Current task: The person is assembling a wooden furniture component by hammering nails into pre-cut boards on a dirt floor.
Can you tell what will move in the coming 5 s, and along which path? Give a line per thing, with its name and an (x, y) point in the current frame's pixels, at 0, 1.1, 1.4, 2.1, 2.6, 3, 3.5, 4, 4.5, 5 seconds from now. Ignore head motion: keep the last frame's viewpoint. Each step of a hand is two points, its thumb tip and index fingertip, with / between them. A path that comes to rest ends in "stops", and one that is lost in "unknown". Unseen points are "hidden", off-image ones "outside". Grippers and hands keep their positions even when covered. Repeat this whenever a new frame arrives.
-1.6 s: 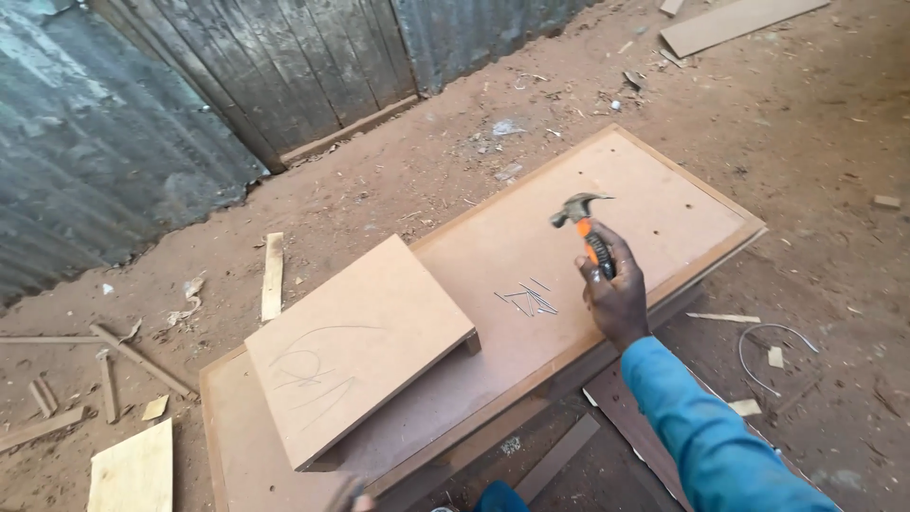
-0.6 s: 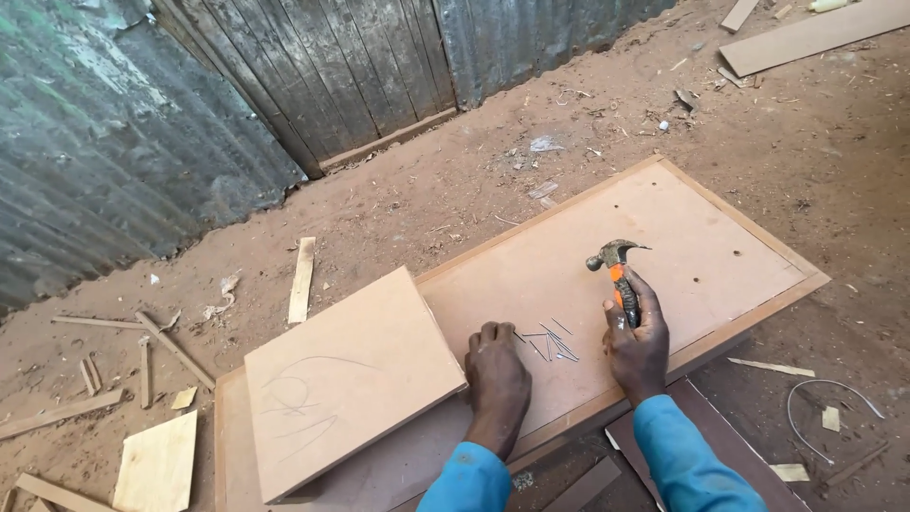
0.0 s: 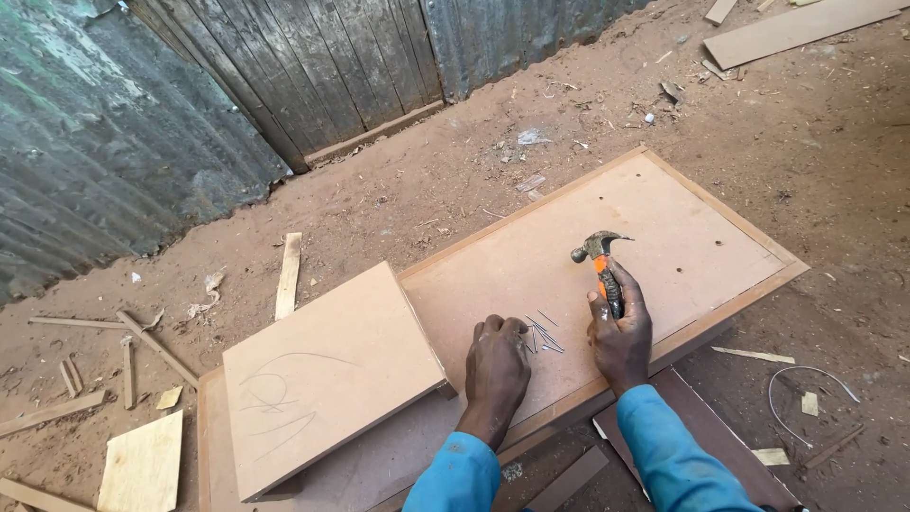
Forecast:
claw hammer with orange and black handle: (601, 266) (609, 262) (628, 253) (490, 325) (274, 439) (177, 453) (159, 440) (145, 431) (215, 431) (143, 417)
small steel nail: hidden (212, 488) (207, 411) (221, 407) (219, 413) (216, 417) (214, 419) (217, 421) (222, 418) (211, 428)
left hand: (516, 347)/(523, 336) (215, 487)/(230, 466) (204, 418)/(208, 401) (217, 416)/(223, 399) (213, 420)/(216, 405) (212, 426)/(218, 409) (211, 428)/(214, 410) (213, 430)/(217, 414) (221, 432)/(223, 413) (222, 443)/(229, 415)
right hand: (595, 296)/(607, 265) (603, 281)/(618, 255) (644, 252)/(636, 239) (490, 359)/(495, 313) (302, 492)/(285, 430) (210, 501)/(184, 439) (189, 478)/(159, 429) (177, 490)/(155, 424) (223, 483)/(227, 434) (174, 481)/(161, 409)

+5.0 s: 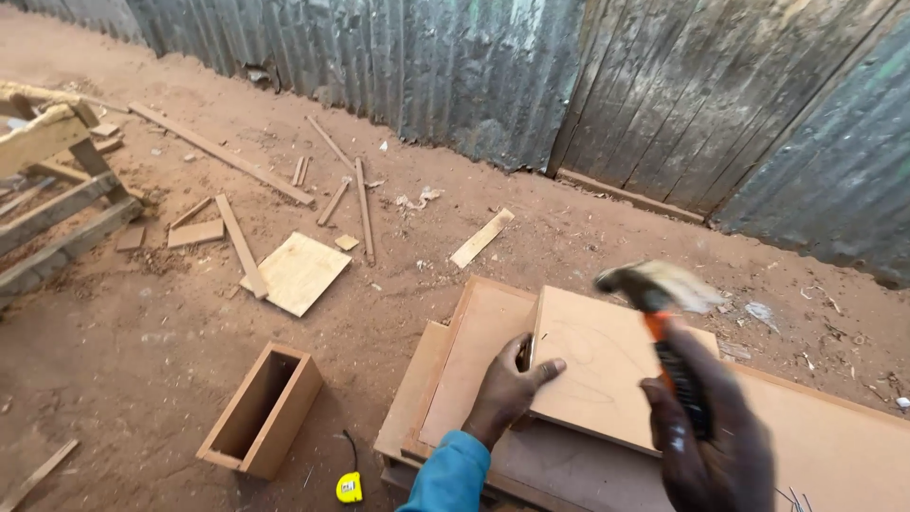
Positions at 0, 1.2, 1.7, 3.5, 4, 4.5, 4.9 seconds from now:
claw hammer with orange and black handle: (661, 326) (632, 352) (574, 335) hidden outside outside outside
U-shaped wooden assembly: (620, 373) (620, 373) (620, 373) (620, 373) (620, 373) (620, 373) (637, 381)
left hand: (562, 359)/(532, 333) (555, 354)/(540, 332) (557, 357)/(538, 333) (515, 384)/(532, 364) (522, 467)/(525, 438) (520, 441)/(501, 412) (497, 446)/(491, 410)
right hand: (648, 387)/(675, 332) (621, 402)/(645, 351) (580, 380)/(576, 331) unknown

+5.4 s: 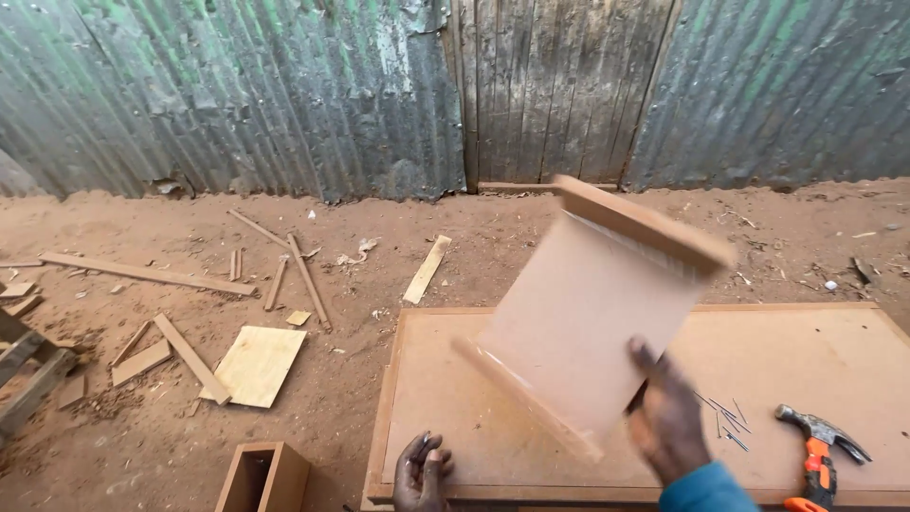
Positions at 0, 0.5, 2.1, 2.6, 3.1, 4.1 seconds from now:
U-shaped wooden assembly: (590, 316) (562, 399) stops
left hand: (432, 455)/(424, 437) (485, 478)/(442, 439) outside outside outside outside
right hand: (629, 345)/(633, 340) (572, 466)/(568, 491) outside unknown

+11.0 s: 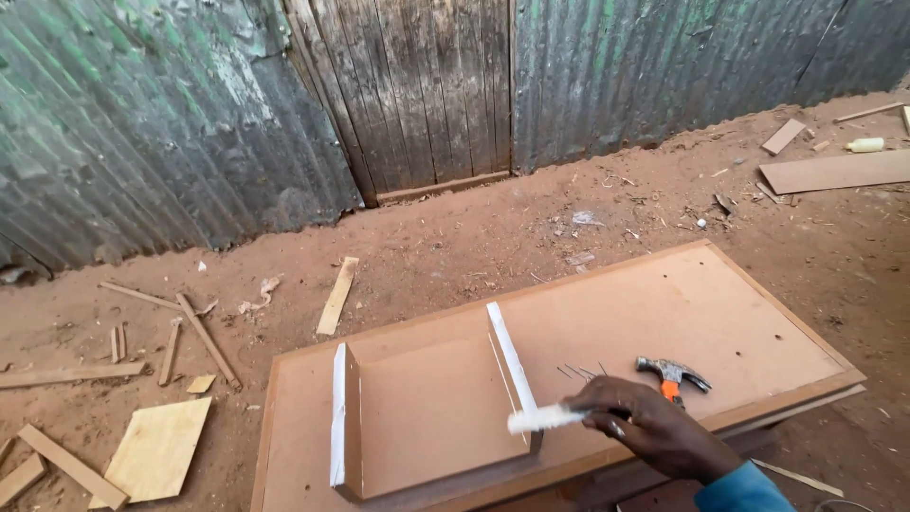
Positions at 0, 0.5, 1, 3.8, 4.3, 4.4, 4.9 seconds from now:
glue spreading stick: (547, 417) (551, 432) outside hidden hidden hidden hidden
right hand: (586, 422)/(561, 413) (594, 461)/(574, 444) outside unknown

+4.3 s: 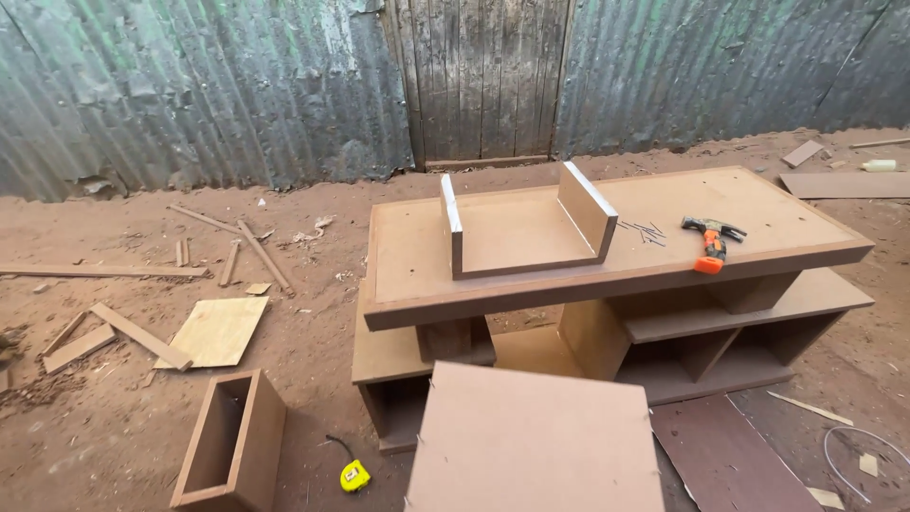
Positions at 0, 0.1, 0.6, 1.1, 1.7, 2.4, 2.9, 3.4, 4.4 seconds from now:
wooden panel with pre-set nails: hidden hidden (522, 163) (519, 172) (522, 183) (528, 173) (569, 139) (580, 134) (590, 131)

